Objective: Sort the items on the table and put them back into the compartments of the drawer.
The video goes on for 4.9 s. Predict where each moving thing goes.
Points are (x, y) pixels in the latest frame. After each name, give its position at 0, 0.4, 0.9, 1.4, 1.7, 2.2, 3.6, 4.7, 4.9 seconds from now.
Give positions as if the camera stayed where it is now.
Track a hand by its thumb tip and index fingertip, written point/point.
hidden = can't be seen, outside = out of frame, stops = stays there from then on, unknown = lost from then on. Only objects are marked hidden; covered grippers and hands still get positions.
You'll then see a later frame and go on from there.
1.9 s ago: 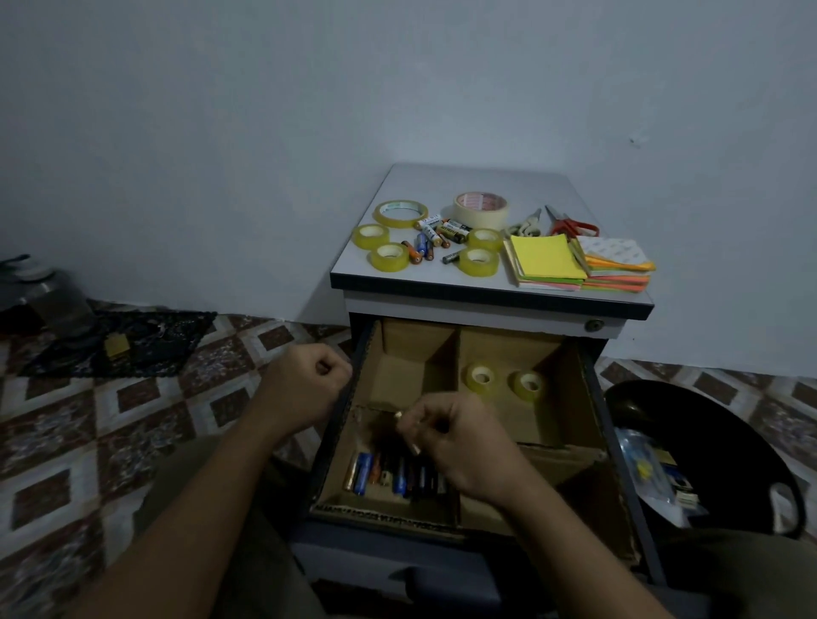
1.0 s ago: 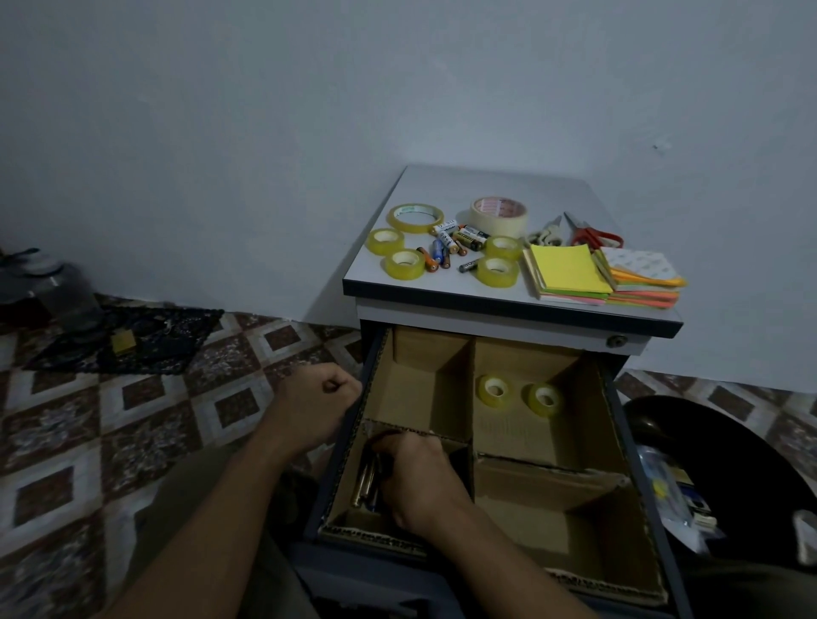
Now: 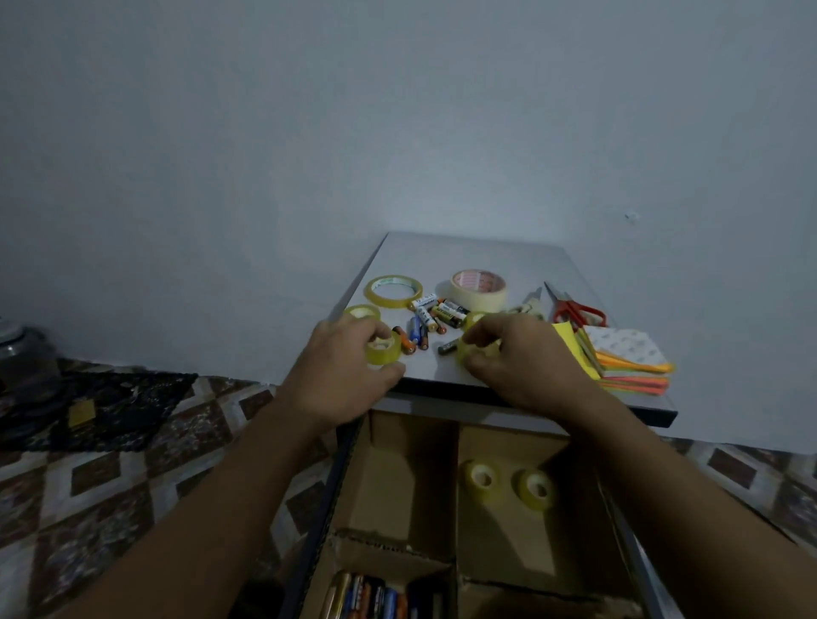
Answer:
blue and orange batteries: (410, 336) (410, 336) (413, 329) (412, 332) (400, 324) (388, 335) (384, 397) outside hidden
dark batteries: (447, 347) hidden hidden hidden (441, 339) (436, 340) (441, 333) (457, 436) (448, 455)
left hand: (402, 362)/(390, 332) (425, 344)/(411, 311) (427, 343)/(421, 317) (424, 344)/(424, 317) (413, 336)/(407, 305) (405, 351)/(397, 315) (397, 418)/(396, 371) outside/(420, 596) outside/(393, 610)
right hand: (467, 353)/(463, 338) (436, 342)/(452, 323) (432, 343)/(423, 325) (436, 346)/(424, 322) (427, 351)/(409, 322) (424, 352)/(414, 328) (435, 341)/(420, 320) (446, 449)/(431, 406) (438, 467)/(424, 424)

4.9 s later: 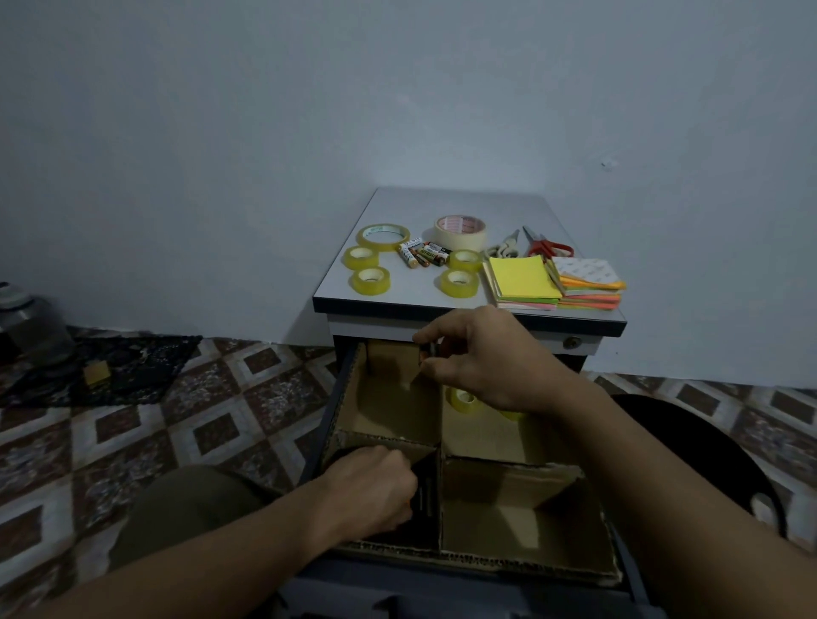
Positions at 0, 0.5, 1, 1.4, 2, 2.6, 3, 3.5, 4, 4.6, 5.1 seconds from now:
dark batteries: (429, 350) (439, 383) (443, 392) (401, 449) hidden hidden hidden hidden hidden hidden hidden
white batteries with orange ends: (408, 255) (408, 255) (408, 255) (408, 255) (408, 255) (408, 255) (408, 255) (415, 249) hidden hidden (399, 224)
yellow-green and black batteries: (431, 254) (431, 254) (431, 254) (431, 254) (431, 254) (431, 254) (431, 254) (427, 251) (423, 251) (426, 246) (429, 234)
left hand: (407, 497)/(391, 489) (409, 516)/(399, 485) (416, 486)/(393, 480) (354, 363)/(366, 354) (341, 348)/(360, 373) (350, 320)/(354, 329) (395, 251)/(401, 244) (432, 255)/(419, 247) (417, 251)/(407, 249) (396, 245)/(398, 244) (396, 224)/(394, 224)
right hand: (421, 359)/(409, 329) (431, 390)/(420, 364) (432, 400)/(423, 377) (397, 461)/(386, 436) (368, 499)/(366, 487) (400, 371)/(396, 370) (447, 252)/(443, 237) (433, 257)/(436, 257) (428, 256)/(431, 252) (425, 248)/(437, 244) (435, 237)/(447, 232)

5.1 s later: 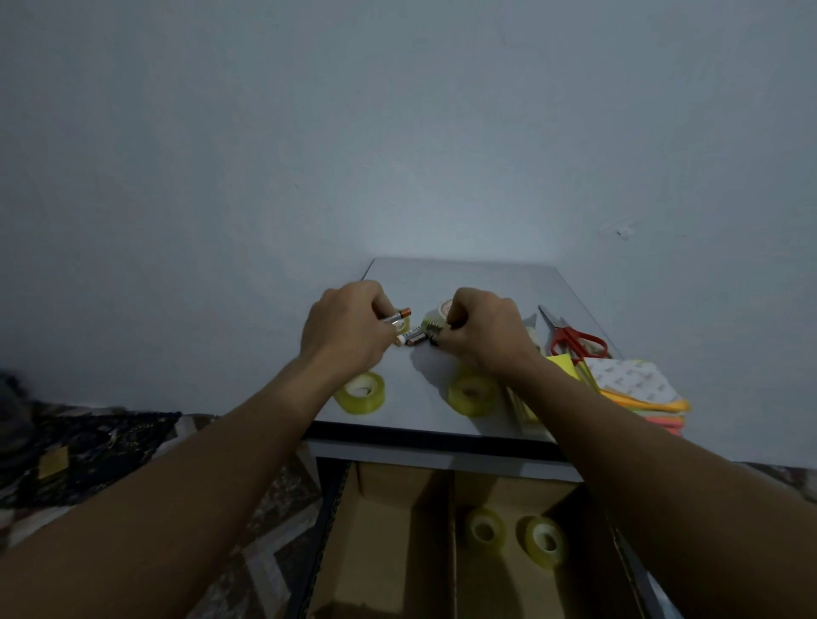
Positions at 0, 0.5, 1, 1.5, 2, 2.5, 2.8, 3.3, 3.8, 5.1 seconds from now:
white batteries with orange ends: (396, 318) (355, 372) outside hidden hidden hidden hidden hidden hidden hidden
yellow-green and black batteries: (433, 331) (461, 352) (468, 538) (463, 596) (463, 615) outside hidden hidden hidden hidden
left hand: (392, 320)/(390, 321) (359, 395)/(348, 381) outside outside outside (336, 576)/(348, 525) (339, 551)/(349, 518) (341, 571)/(345, 534) (341, 575)/(345, 539) (408, 334)/(410, 320)
right hand: (440, 333)/(455, 328) (468, 370)/(488, 363) (472, 550)/(495, 548) (471, 610)/(493, 613) outside outside outside outside outside (469, 334)/(457, 328)

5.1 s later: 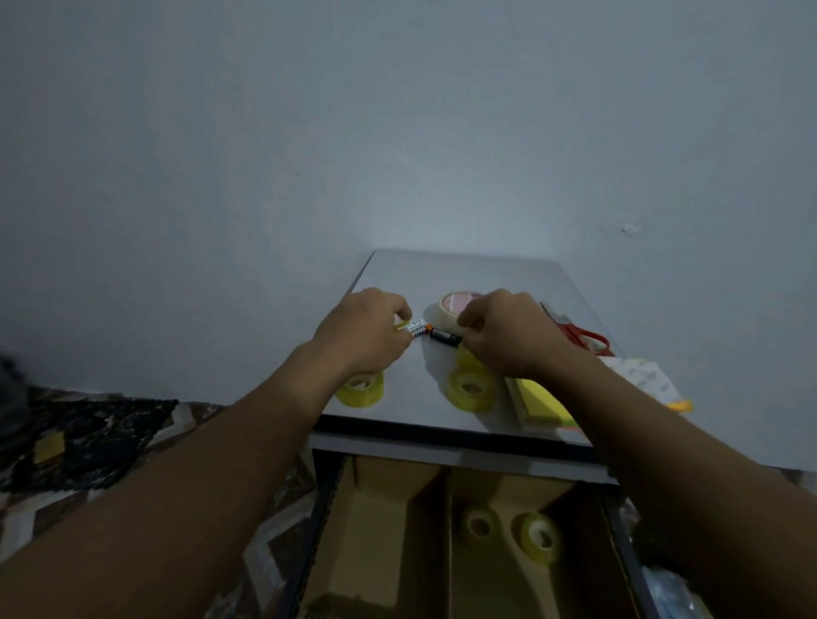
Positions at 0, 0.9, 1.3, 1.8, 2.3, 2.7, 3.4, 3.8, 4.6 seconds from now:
white and orange batteries: (415, 328) (423, 330) (419, 338) (410, 339) (405, 312) (378, 395) outside outside outside
black Panasonic battery: (444, 337) (436, 336) (435, 340) (433, 333) (448, 313) (458, 365) (465, 524) (454, 557) outside
left hand: (409, 327)/(411, 313) (427, 329)/(425, 320) (414, 333)/(416, 337) (404, 336)/(395, 337) (407, 309)/(398, 311) (378, 407)/(361, 401) outside outside (324, 546)/(332, 534)
right hand: (470, 328)/(458, 322) (446, 334)/(449, 338) (445, 337)/(449, 339) (447, 333)/(448, 338) (461, 320)/(456, 307) (475, 377)/(467, 362) (484, 538)/(474, 500) (474, 566)/(467, 536) outside

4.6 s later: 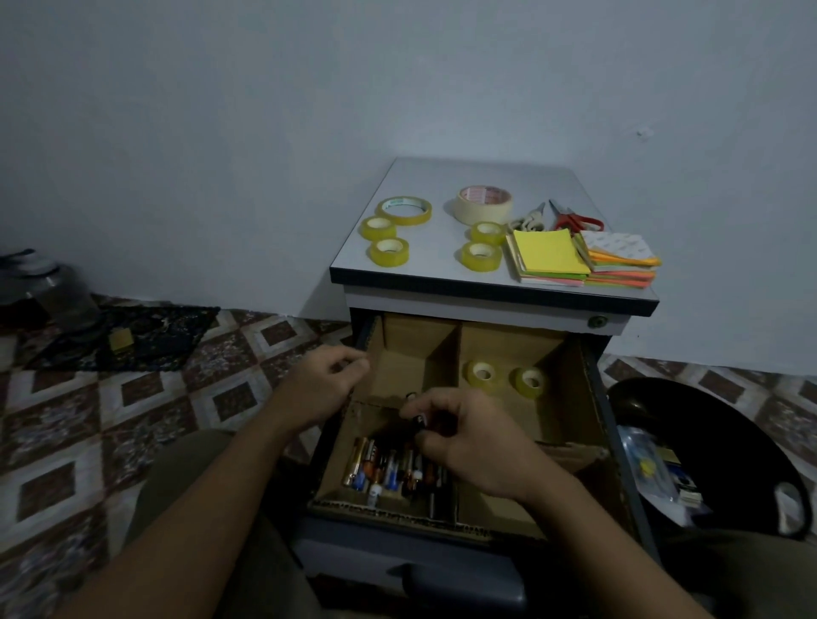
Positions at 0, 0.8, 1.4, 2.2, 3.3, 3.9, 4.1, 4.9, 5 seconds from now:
small yellow tape roll: (389, 251) (389, 251) (389, 251) (390, 250) (379, 215) (378, 217) (387, 211) (523, 368) (529, 372)
small yellow tape roll: (378, 228) (378, 228) (378, 228) (378, 228) (378, 225) (378, 228) (387, 224) (520, 380) (526, 384)
small yellow tape roll: (480, 257) (480, 257) (480, 257) (477, 251) (484, 220) (482, 215) (501, 198) (617, 299) (624, 304)
small yellow tape roll: (486, 234) (486, 234) (486, 234) (486, 234) (480, 230) (477, 225) (493, 209) (605, 310) (613, 314)
left hand: (367, 358)/(371, 356) (359, 357)/(367, 362) (357, 327)/(360, 321) (415, 254)/(384, 228) (405, 222)/(380, 205) (398, 229)/(381, 204) (408, 224)/(387, 196) (546, 394)/(533, 348) (547, 397)/(536, 354)
right hand: (417, 431)/(398, 408) (385, 476)/(380, 454) (388, 383)/(383, 381) (463, 253)/(483, 234) (469, 232)/(493, 200) (466, 231)/(486, 199) (482, 216)/(503, 180) (592, 321)/(616, 280) (599, 326)/(624, 284)

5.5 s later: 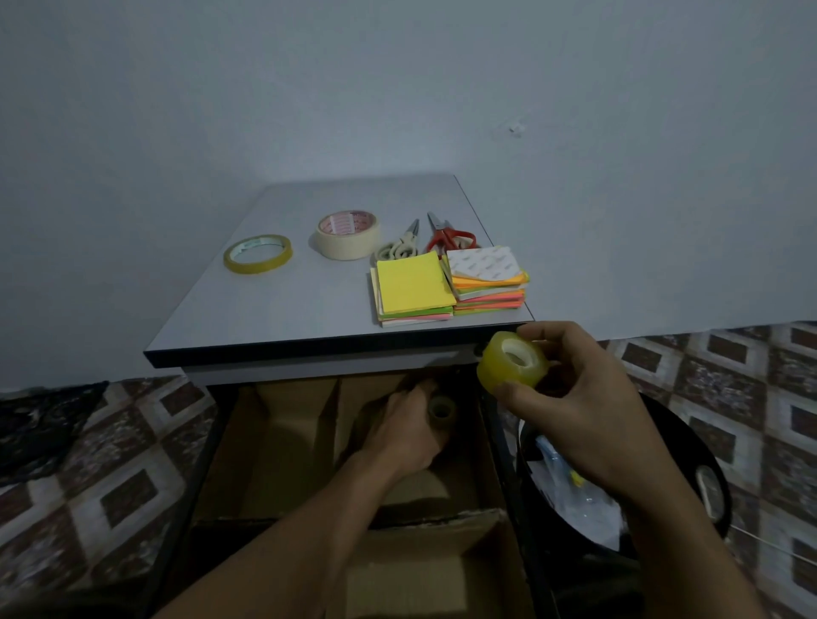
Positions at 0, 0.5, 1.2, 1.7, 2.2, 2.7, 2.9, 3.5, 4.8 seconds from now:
small yellow tape roll: (516, 360) (508, 368) (442, 400) (377, 411) (376, 411) (377, 410) (376, 410) stops
small yellow tape roll: (503, 374) (496, 382) (433, 417) (375, 422) (374, 422) (374, 422) (374, 422) (372, 426) (367, 421)
left hand: (452, 424)/(449, 396) (459, 419)/(446, 384) (320, 423)/(313, 386) (262, 446)/(254, 408) (263, 448)/(260, 417) (266, 449)/(264, 422) (265, 449)/(264, 421) (259, 455)/(255, 421) (248, 271)/(238, 278)
right hand: (497, 387)/(516, 334) (489, 397)/(507, 345) (429, 432)/(442, 373) (376, 430)/(382, 389) (374, 437)/(386, 382) (378, 435)/(386, 381) (376, 437)/(386, 382) (374, 447)/(384, 389) (336, 238)/(326, 231)

